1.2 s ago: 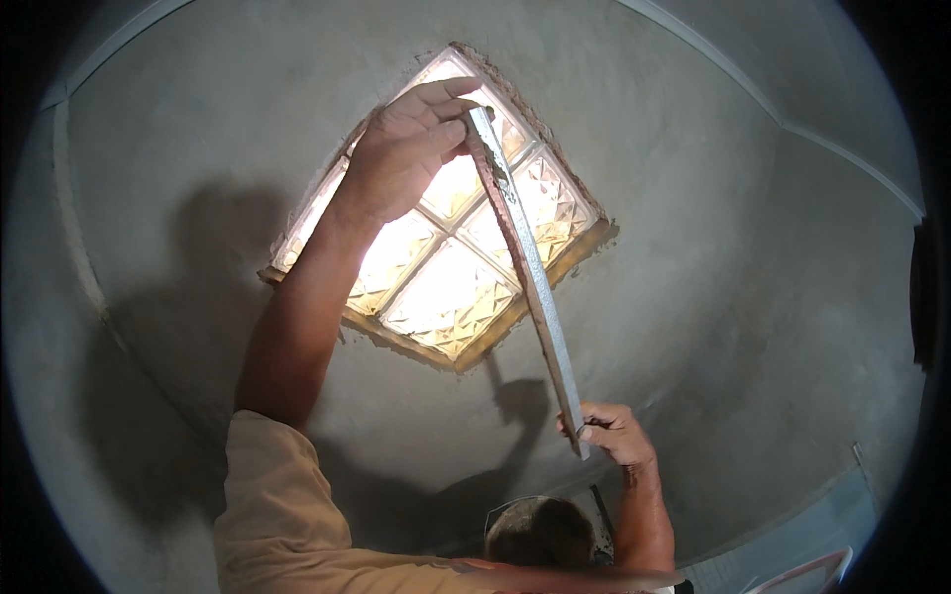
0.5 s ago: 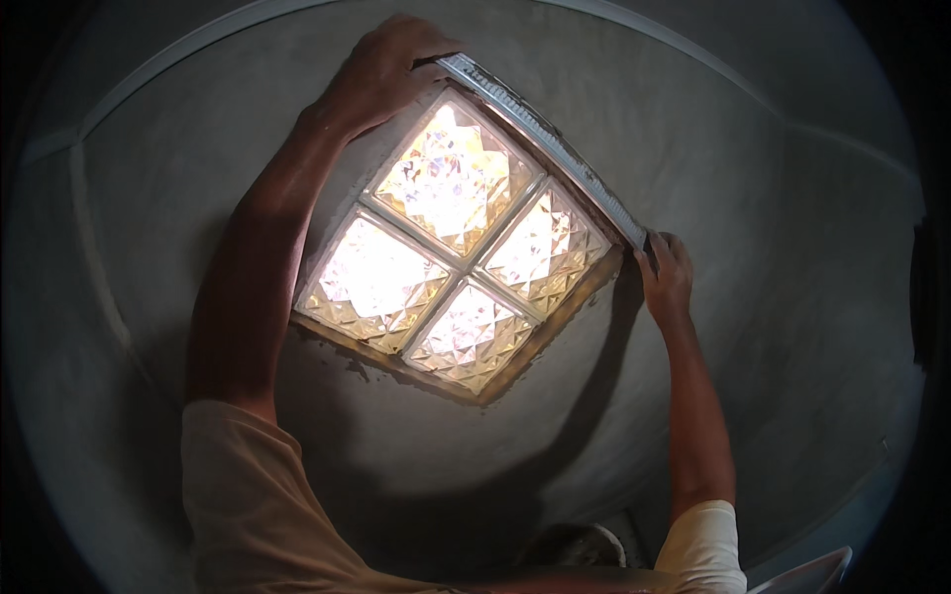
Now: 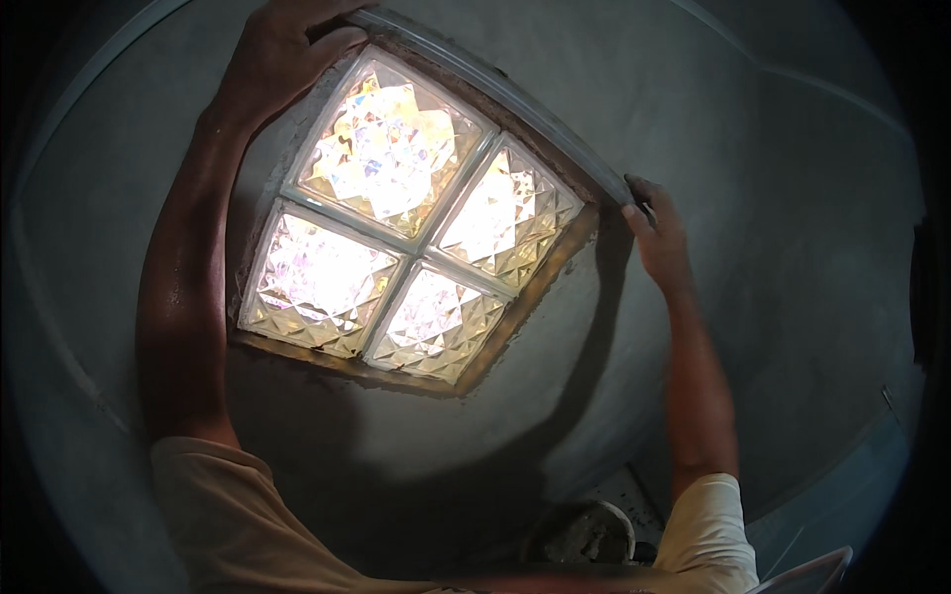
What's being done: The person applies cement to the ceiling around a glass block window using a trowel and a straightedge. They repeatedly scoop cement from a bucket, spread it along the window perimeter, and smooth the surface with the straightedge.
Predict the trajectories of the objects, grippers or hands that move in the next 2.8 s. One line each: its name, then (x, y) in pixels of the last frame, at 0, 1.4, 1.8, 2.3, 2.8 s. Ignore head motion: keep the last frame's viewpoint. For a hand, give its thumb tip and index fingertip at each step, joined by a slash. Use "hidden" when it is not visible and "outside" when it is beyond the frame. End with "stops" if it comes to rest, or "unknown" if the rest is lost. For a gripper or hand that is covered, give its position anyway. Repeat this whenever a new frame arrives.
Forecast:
metal straightedge: (513, 98) (532, 121) (500, 88) (503, 88) (509, 95)
left hand: (359, 26)/outside (381, 11)/(377, 14) (369, 27)/outside (362, 23)/outside (375, 27)/(367, 3)
right hand: (627, 206)/(631, 180) (610, 210)/(624, 188) stops

